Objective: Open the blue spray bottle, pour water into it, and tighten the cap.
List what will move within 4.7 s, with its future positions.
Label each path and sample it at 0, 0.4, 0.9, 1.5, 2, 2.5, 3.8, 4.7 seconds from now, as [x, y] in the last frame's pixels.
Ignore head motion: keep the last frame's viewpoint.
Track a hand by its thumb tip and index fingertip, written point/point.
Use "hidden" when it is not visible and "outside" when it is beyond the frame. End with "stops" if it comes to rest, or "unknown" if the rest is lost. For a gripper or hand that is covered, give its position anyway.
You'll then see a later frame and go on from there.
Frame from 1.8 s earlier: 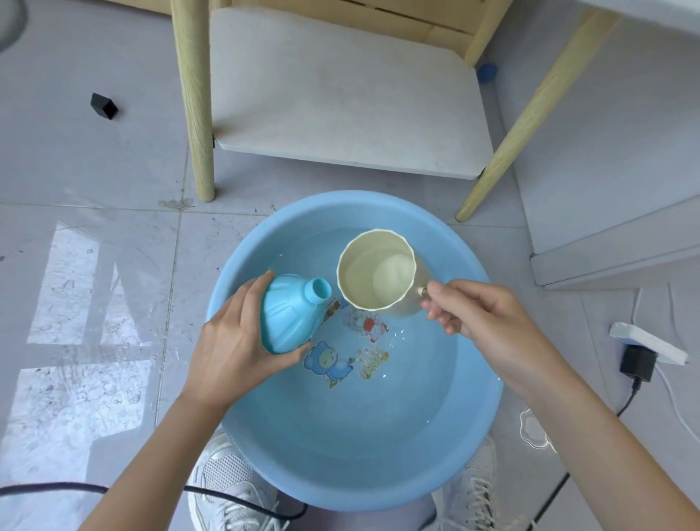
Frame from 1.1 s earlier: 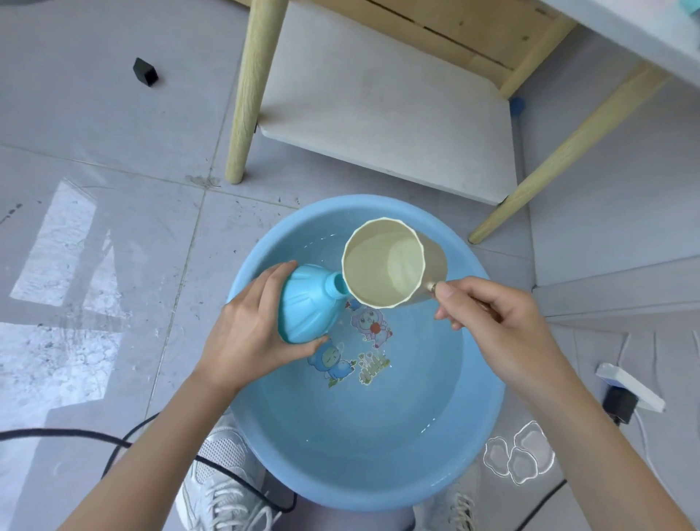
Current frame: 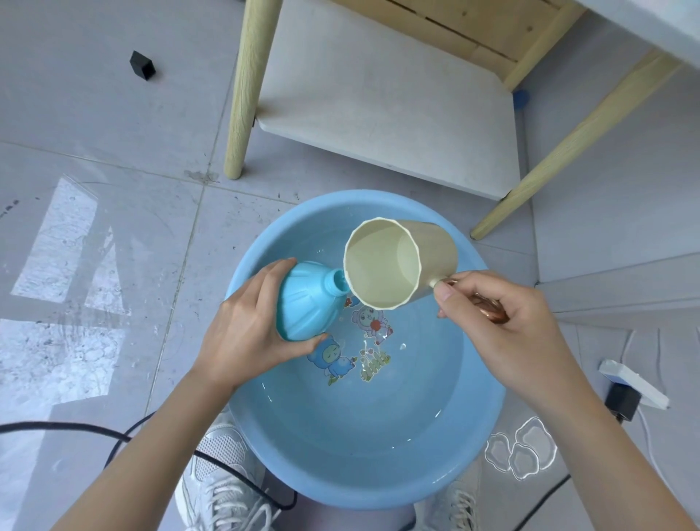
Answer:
cream cup with copper handle: [399, 263] [399, 263] [399, 262] [400, 261] [400, 259] [400, 257] [400, 253] [385, 254]

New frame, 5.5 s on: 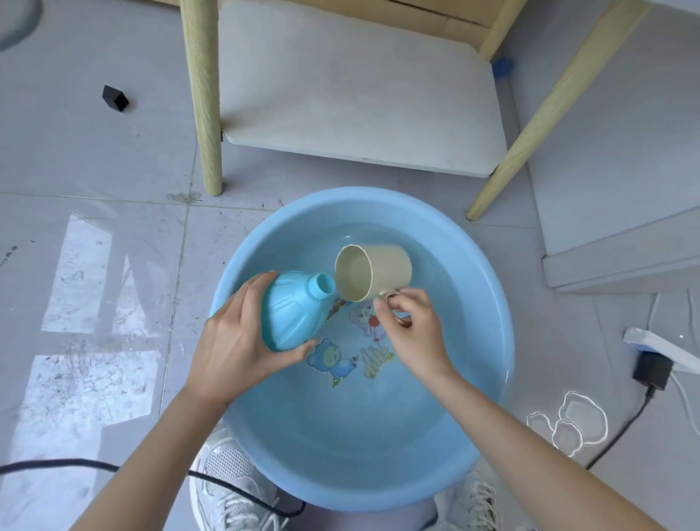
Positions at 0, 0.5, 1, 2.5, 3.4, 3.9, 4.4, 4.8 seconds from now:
blue spray bottle body: [294, 310] [288, 303] [294, 290] hidden hidden hidden hidden hidden
left hand: [315, 341]/[273, 275] [316, 337]/[269, 267] [340, 338]/[272, 248] unknown
right hand: [376, 305]/[378, 318] [373, 313]/[386, 324] [384, 289]/[386, 263] unknown

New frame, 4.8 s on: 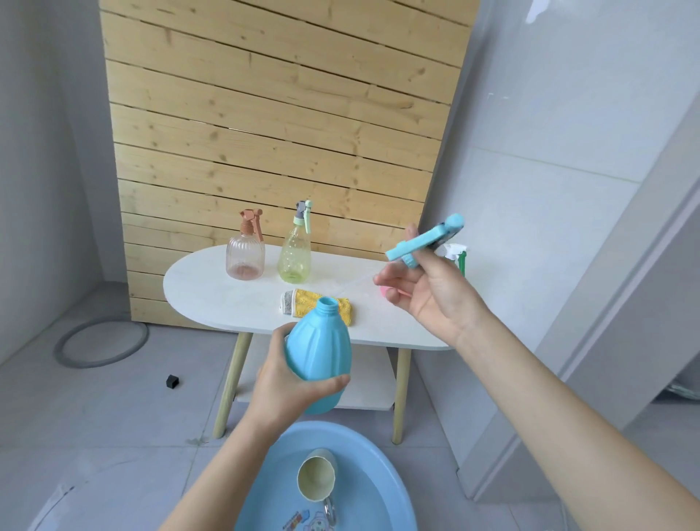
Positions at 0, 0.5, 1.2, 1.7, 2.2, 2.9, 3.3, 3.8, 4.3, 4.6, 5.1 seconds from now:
blue spray bottle body: [319, 356] [319, 357] [323, 351] [327, 344] [324, 338] [326, 344] [328, 343] [327, 341] [323, 340] stops
blue and gray spray head: [424, 243] [435, 236] [373, 232] [349, 253] [358, 256] [352, 271] [346, 267] [362, 266] [335, 264] [329, 262] [328, 257]
left hand: [354, 380]/[308, 322] [348, 378]/[308, 324] [353, 379]/[313, 318] [358, 373]/[316, 316] [356, 365]/[317, 306] [360, 371]/[318, 309] [358, 369]/[320, 314] [361, 369]/[319, 312] [354, 362]/[309, 308] stops
right hand: [401, 233]/[388, 247] [408, 233]/[390, 259] [339, 249]/[356, 253] [327, 270]/[333, 268] [340, 272]/[338, 246] [327, 291]/[345, 257] [336, 296]/[345, 257] [343, 292]/[333, 265] [320, 288]/[329, 264] [331, 285]/[331, 270] [327, 294]/[327, 249]

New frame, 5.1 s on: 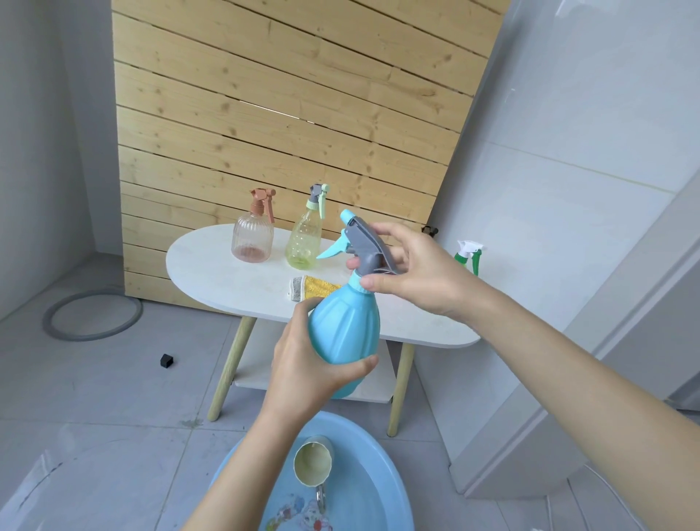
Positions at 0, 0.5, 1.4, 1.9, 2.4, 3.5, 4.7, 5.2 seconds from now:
blue spray bottle body: [346, 335] [336, 328] [334, 328] [341, 333] [352, 335] [377, 283] [359, 261] [357, 259]
blue and gray spray head: [363, 246] [362, 242] [349, 251] [351, 243] [356, 245] [389, 204] [364, 215] [362, 218]
left hand: [376, 360]/[333, 302] [371, 355]/[321, 295] [373, 348]/[321, 295] [382, 355]/[332, 300] [390, 362]/[345, 303] [403, 304]/[364, 265] [364, 272]/[347, 240] [374, 269]/[344, 252]
right hand: [358, 286]/[358, 237] [361, 273]/[383, 214] [372, 257]/[374, 243] [335, 279]/[360, 255] [353, 272]/[364, 256] [384, 214]/[384, 205] [371, 218]/[364, 216] [363, 229]/[374, 220]

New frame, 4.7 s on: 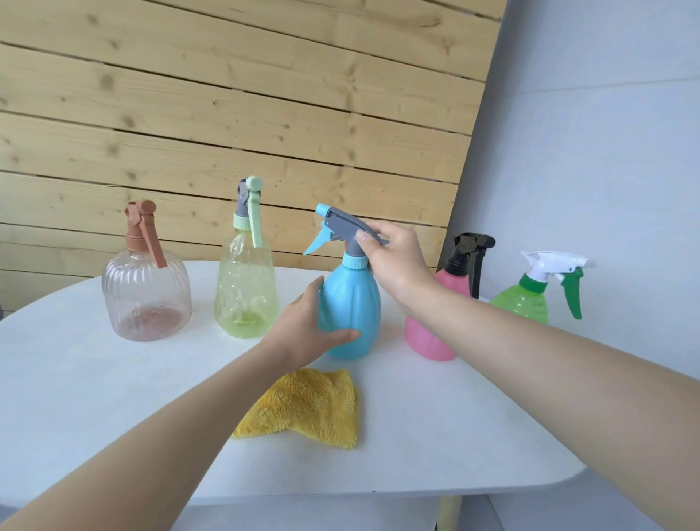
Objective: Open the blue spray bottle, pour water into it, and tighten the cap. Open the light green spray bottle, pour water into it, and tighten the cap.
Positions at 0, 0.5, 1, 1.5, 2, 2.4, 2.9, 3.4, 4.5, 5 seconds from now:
blue and gray spray head: [345, 230] [341, 235] [358, 240] stops
light green translucent bottle body: [246, 288] [246, 288] [246, 288] [246, 288] [246, 288] [250, 283] [248, 243] [270, 367] outside outside
light green and gray spray head: [248, 203] [248, 203] [248, 203] [248, 203] [248, 203] [249, 202] [267, 141] [552, 256] hidden hidden
left hand: [359, 333]/[323, 274] [378, 325]/[319, 297] [362, 315]/[321, 281] [350, 322]/[312, 264] [259, 282]/[232, 261] [254, 285]/[214, 263] [273, 267]/[210, 219] outside/[163, 302] unknown
right hand: [359, 232]/[346, 230] [347, 256]/[366, 234] [356, 265]/[356, 248] [373, 269]/[362, 247] [330, 174]/[312, 158] [246, 217]/[259, 207] [270, 177]/[266, 158] unknown

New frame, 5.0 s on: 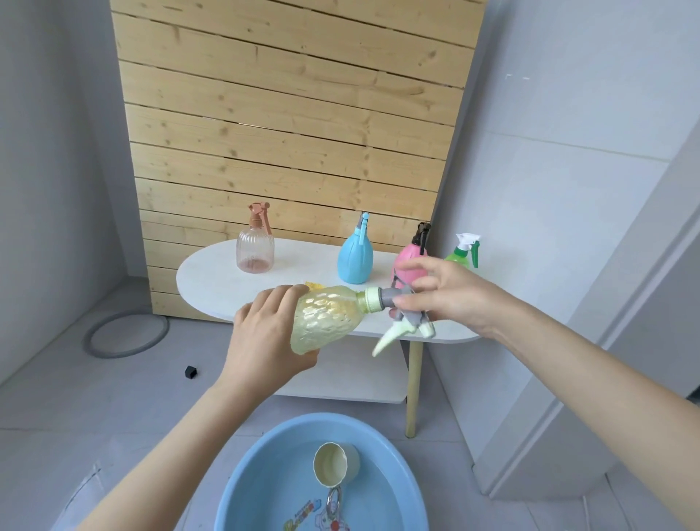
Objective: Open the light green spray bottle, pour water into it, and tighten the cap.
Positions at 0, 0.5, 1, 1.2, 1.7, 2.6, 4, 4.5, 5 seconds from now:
light green translucent bottle body: [325, 315] [289, 333] [306, 339] [312, 338] [320, 335] [327, 349] outside outside outside
light green and gray spray head: [405, 309] [439, 284] [426, 318] [413, 317] [400, 314] [400, 314] hidden hidden hidden
left hand: [310, 358]/[304, 294] [308, 348]/[271, 318] [328, 349]/[292, 328] [332, 350]/[299, 329] [341, 341]/[309, 327] [284, 342]/[287, 353] [241, 472]/[242, 447] stops
right hand: [391, 301]/[388, 273] [439, 287]/[433, 262] [428, 320]/[423, 314] [413, 318]/[412, 317] [409, 304]/[407, 302] [312, 364]/[329, 327] outside/[321, 492] outside/[319, 489] outside/[320, 487]

